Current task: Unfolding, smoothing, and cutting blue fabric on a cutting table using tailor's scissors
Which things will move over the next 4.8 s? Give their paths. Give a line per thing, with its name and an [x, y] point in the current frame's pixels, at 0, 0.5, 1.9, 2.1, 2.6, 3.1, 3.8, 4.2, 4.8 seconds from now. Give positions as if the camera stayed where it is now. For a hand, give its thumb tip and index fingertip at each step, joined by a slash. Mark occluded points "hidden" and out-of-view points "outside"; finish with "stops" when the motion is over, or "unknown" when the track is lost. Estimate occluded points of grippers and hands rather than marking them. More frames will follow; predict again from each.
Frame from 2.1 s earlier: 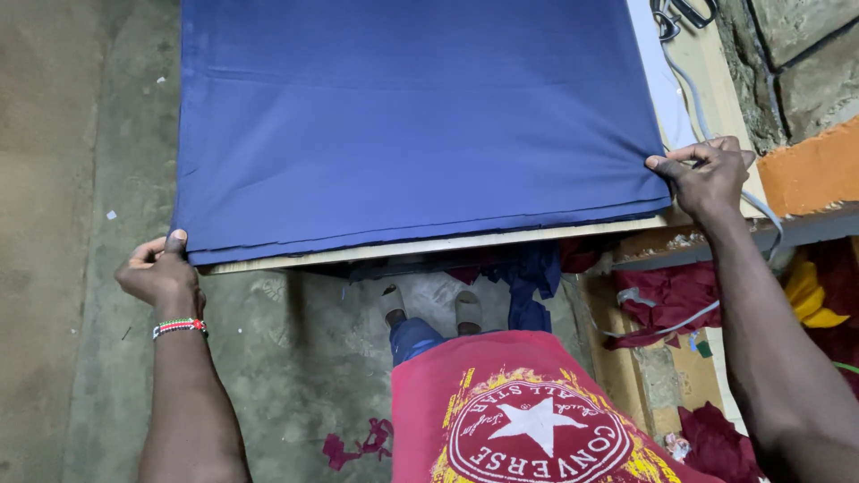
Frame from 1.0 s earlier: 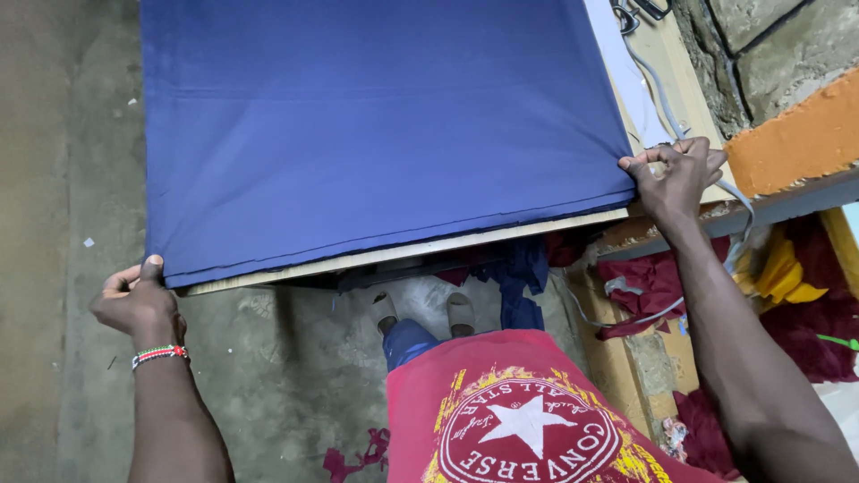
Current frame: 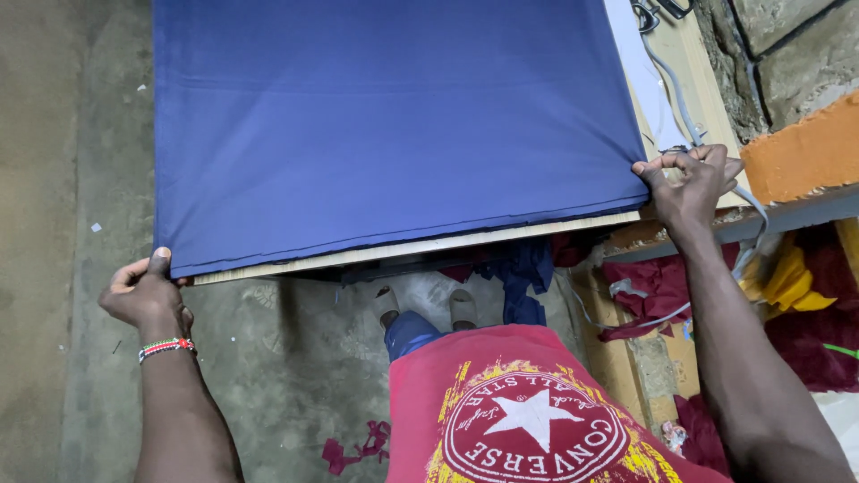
blue fabric: [396, 126] [397, 127] [399, 134] [400, 135] [400, 126] [398, 133] [398, 128] [391, 107] [392, 80]
left hand: [164, 250]/[158, 263] [165, 253]/[157, 267] [168, 257]/[162, 270] [168, 256]/[162, 269] [172, 258]/[155, 260] [180, 254]/[215, 215] [287, 180]/[250, 158] [305, 166]/[257, 155] [308, 200]/[258, 167]
right hand: [633, 160]/[649, 165] [637, 161]/[648, 164] [637, 168]/[650, 178] [636, 169]/[649, 179] [632, 173]/[655, 150] [651, 162]/[590, 155] [532, 193]/[531, 142] [534, 190]/[527, 147] [494, 138]/[452, 120]

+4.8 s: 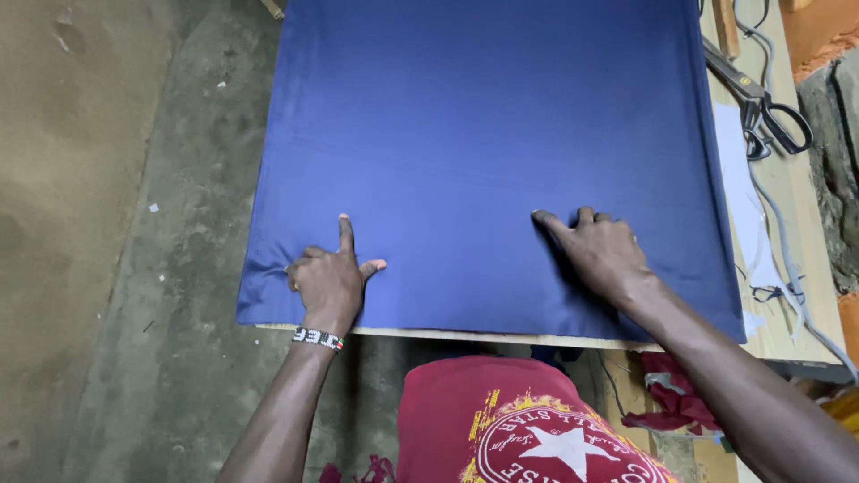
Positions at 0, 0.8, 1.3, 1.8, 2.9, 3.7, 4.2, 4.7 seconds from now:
blue fabric: [491, 168] [486, 155] [465, 120] [500, 110] [504, 158] [496, 157] [495, 183] [506, 181]
left hand: [383, 263]/[343, 221] [526, 216]/[497, 166] [542, 222]/[510, 174] [538, 226]/[518, 173] [542, 224]/[519, 174] stops
right hand: [583, 244]/[543, 216] [574, 244]/[527, 221] [612, 173]/[625, 138] [659, 175]/[698, 135] [652, 80]/[688, 45] [650, 83]/[689, 47] [626, 45]/[661, 6] unknown

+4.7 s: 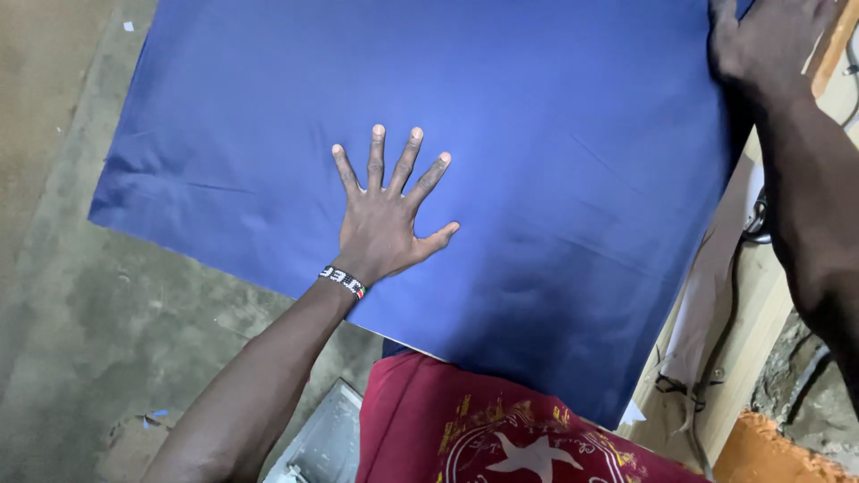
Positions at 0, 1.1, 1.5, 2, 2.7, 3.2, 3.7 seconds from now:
blue fabric: [429, 161] [428, 159] [425, 155] [422, 174] [427, 160] [375, 167] [368, 160]
left hand: [459, 227]/[449, 156] [455, 232]/[447, 161] [452, 233]/[443, 162] [452, 234]/[440, 165] [423, 227]/[409, 160] [160, 158]/[143, 113] [129, 142]/[101, 95]

